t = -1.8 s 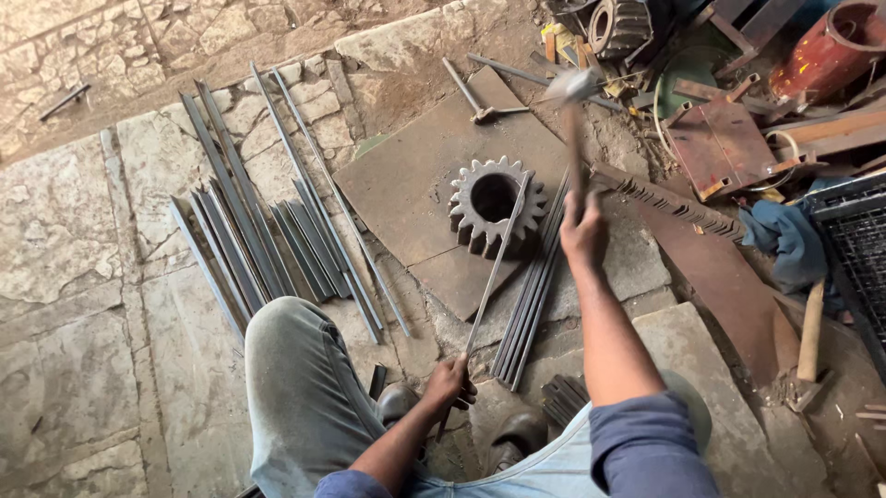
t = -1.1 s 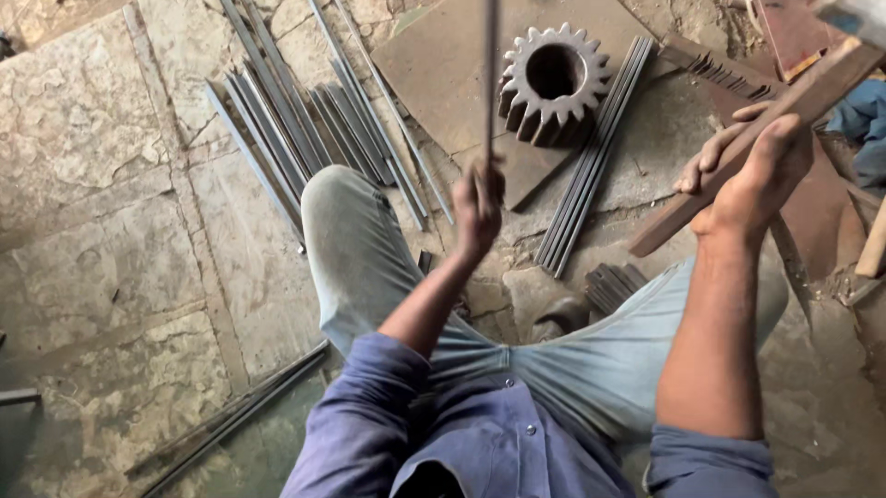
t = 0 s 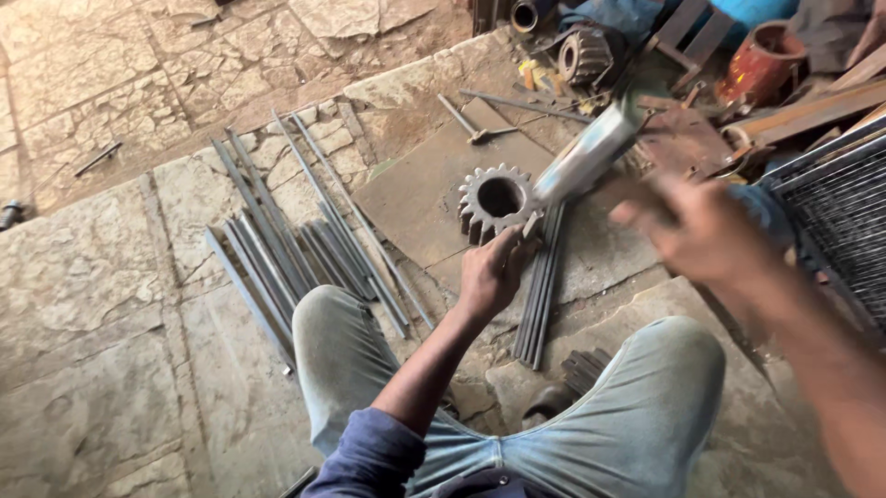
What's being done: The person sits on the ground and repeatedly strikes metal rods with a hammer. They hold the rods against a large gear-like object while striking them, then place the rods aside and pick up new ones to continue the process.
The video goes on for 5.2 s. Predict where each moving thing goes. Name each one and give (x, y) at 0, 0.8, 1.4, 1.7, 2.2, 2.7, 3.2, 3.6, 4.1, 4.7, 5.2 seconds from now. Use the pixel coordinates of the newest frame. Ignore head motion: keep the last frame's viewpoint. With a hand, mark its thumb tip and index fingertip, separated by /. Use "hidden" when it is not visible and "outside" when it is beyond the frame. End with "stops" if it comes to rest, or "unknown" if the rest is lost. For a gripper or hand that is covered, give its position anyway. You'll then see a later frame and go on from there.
wooden-handled hammer: (630, 187) (601, 263) (578, 295) (573, 302) (579, 305) (577, 303) (577, 309) (573, 312) (572, 312) (576, 311) (573, 224)
thin steel rod: (529, 228) (479, 207) (511, 58) (524, 95) (506, 191) (502, 190) (547, 157) (565, 126) (534, 195) (526, 213) (533, 225)
left hand: (528, 245)/(527, 227) (485, 217)/(489, 219) (528, 64)/(535, 69) (506, 128)/(501, 122) (506, 264)/(492, 252) (501, 231)/(500, 244) (553, 187)/(569, 188) (573, 144)/(592, 154) (541, 229)/(545, 230) (526, 252)/(530, 257) (520, 281)/(521, 288)
right hand: (635, 205)/(649, 205) (596, 231)/(587, 240) (567, 269)/(564, 281) (559, 274)/(557, 285) (558, 278)/(554, 287) (564, 280)/(559, 282) (567, 288)/(561, 294) (567, 294)/(564, 298) (560, 291)/(557, 300) (561, 291)/(559, 301) (574, 252)/(572, 262)

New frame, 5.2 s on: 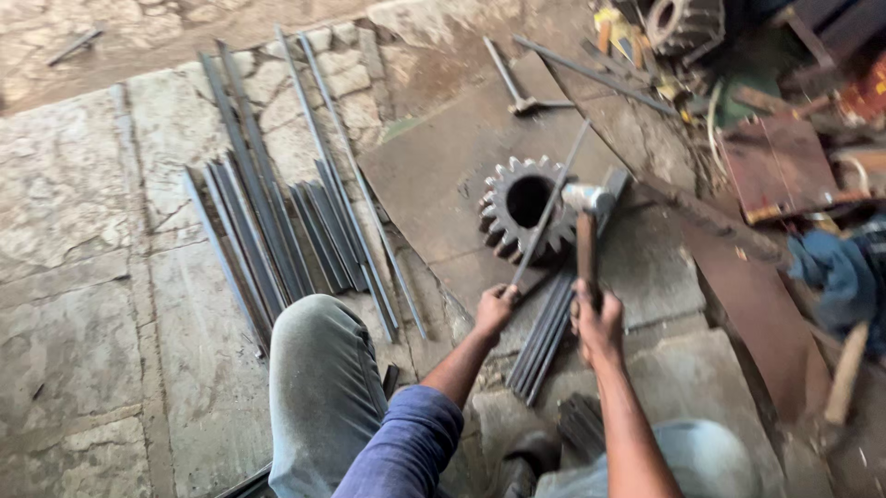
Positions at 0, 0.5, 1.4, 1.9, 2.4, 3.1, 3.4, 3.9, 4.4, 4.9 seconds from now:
wooden-handled hammer: (587, 249) (619, 169) (620, 262) (606, 293) (602, 288) (596, 282) (606, 276) (606, 292) stops
thin steel rod: (543, 224) (533, 230) (462, 222) (109, 377) outside hidden hidden hidden hidden hidden
left hand: (514, 285)/(514, 290) (501, 303)/(503, 310) (470, 270)/(483, 278) (167, 375)/(182, 371) outside (187, 320)/(183, 315) (423, 224)/(413, 210) (530, 349)/(520, 336) (510, 319)/(510, 323) (527, 334)/(517, 328)
right hand: (579, 283)/(575, 291) (616, 189)/(601, 201) (606, 249)/(598, 262) (550, 255)/(549, 270) (528, 257)/(529, 270) (586, 237)/(580, 251) (607, 246)/(599, 258) (607, 265)/(603, 272) (606, 266)/(601, 270) (604, 258)/(598, 264)

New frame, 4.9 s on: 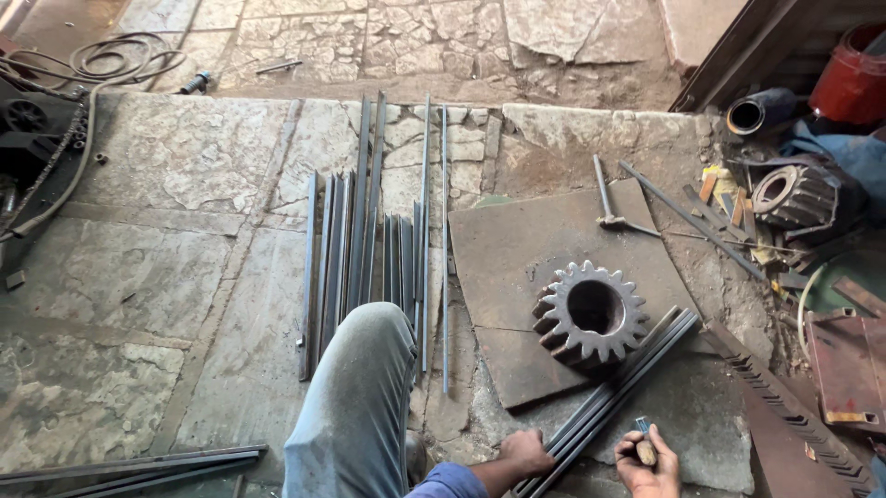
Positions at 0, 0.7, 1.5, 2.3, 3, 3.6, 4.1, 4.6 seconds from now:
thin steel rod: (598, 391) (617, 358) (654, 327) (682, 319) (695, 306) (622, 323) (638, 302) (617, 333)
left hand: (545, 458)/(537, 447) (565, 434)/(554, 432) (639, 368)/(658, 377) (680, 352)/(694, 376) (699, 339)/(723, 356) (579, 392)/(575, 413) (590, 377)/(576, 361) (562, 390)/(561, 392)
right hand: (652, 414)/(644, 417) (650, 405)/(643, 411) (652, 409)/(646, 413) (649, 414)/(651, 418) (645, 423)/(644, 429) (647, 414)/(645, 420) (644, 411)/(635, 422) (638, 408)/(625, 424)

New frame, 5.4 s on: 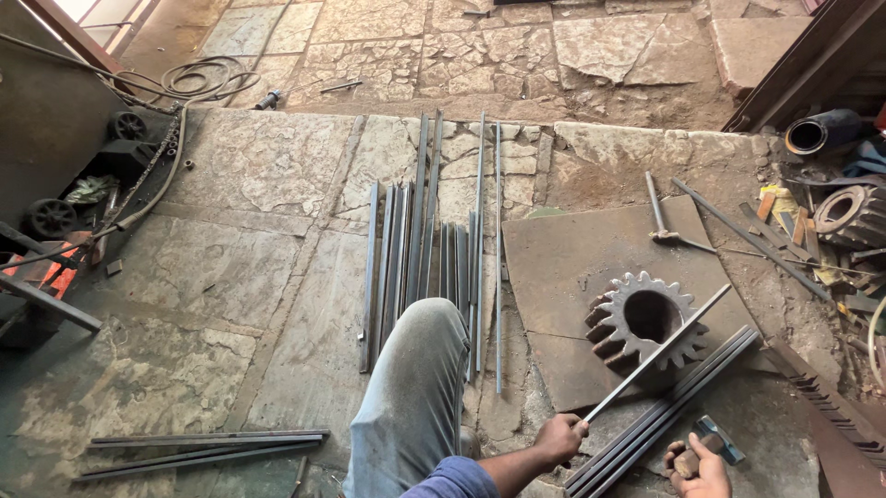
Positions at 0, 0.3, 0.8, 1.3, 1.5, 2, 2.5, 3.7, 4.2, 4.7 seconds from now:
wooden-handled hammer: (700, 454) (699, 451) (783, 396) (698, 388) (688, 387) (681, 404) (679, 404) (687, 413) stops
thin steel rod: (642, 367) (642, 366) (641, 367) (629, 352) (651, 340) (703, 317) (722, 304) (699, 336) (704, 328) (708, 323)
left hand: (587, 422)/(585, 434) (586, 423)/(585, 433) (580, 423)/(579, 434) (580, 410)/(578, 416) (623, 398)/(621, 397) (699, 360)/(712, 370) (717, 335)/(731, 353) (693, 370)/(708, 387) (700, 364)/(717, 382) (705, 354)/(715, 375)
right hand: (688, 423)/(675, 438) (687, 424)/(679, 435) (724, 412)/(751, 408) (678, 424)/(707, 416) (670, 427)/(696, 427) (654, 426)/(677, 444) (653, 436)/(675, 451) (653, 440)/(671, 451) stops

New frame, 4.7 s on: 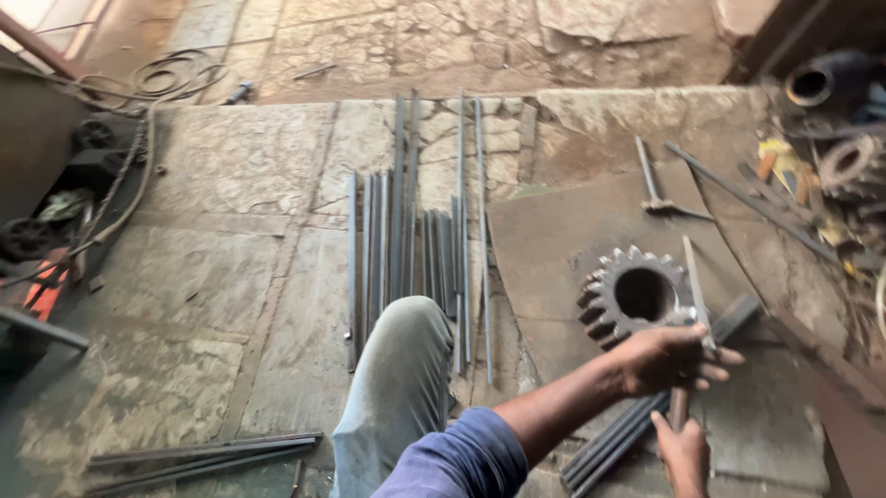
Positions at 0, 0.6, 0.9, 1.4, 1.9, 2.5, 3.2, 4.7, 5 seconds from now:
wooden-handled hammer: (680, 380) (680, 375) (678, 375) (697, 367) (719, 347) (728, 330) (684, 359) (686, 377) (695, 370)
thin steel rod: (698, 293) (725, 280) (724, 281) (659, 300) (629, 345) (617, 357) (769, 232) (732, 283) (683, 299)
left hand: (696, 325)/(707, 347) (720, 307)/(733, 330) (723, 306)/(741, 332) (646, 334)/(642, 343) (589, 387)/(585, 404) (561, 414)/(557, 431) (677, 289)/(678, 277) (725, 311)/(738, 333) (673, 325)/(682, 345)
right hand: (651, 409)/(668, 421) (651, 411)/(674, 423) (651, 411)/(674, 422) (669, 397)/(669, 416) (708, 382)/(690, 377) (706, 369)/(699, 378) (668, 390)/(663, 421) (645, 411)/(657, 425) (653, 408)/(659, 423)

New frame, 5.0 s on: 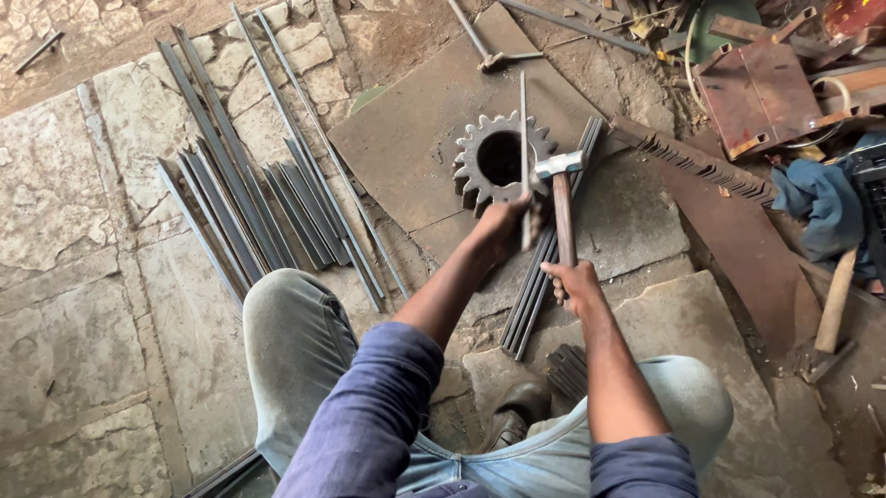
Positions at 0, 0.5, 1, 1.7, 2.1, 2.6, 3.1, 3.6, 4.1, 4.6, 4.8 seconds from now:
wooden-handled hammer: (563, 217) (557, 184) (646, 82) (573, 96) (589, 168) (680, 188) (732, 188) (675, 147) (606, 180) (538, 200) (537, 208)
thin steel rod: (525, 162) (498, 217) (486, 274) (486, 278) (478, 271) (477, 246) (473, 234) (467, 237) (466, 240) (472, 234) (470, 227)
left hand: (526, 191)/(541, 206) (484, 305)/(485, 323) (466, 371)/(454, 366) (468, 370)/(452, 366) (467, 363)/(451, 361) (462, 327)/(462, 336) (456, 318)/(454, 323) (457, 319)/(454, 324) (458, 317)/(456, 326) (456, 316)/(452, 322) (455, 315)/(451, 320)
right hand: (544, 267)/(554, 277) (550, 230)/(566, 234) (579, 153)/(587, 154) (561, 161)/(575, 151) (579, 183)/(583, 211) (634, 251)/(627, 255) (667, 300)/(643, 309) (594, 184)/(598, 196) (578, 191)/(592, 198) (547, 246)/(561, 236) (546, 256)/(564, 246)

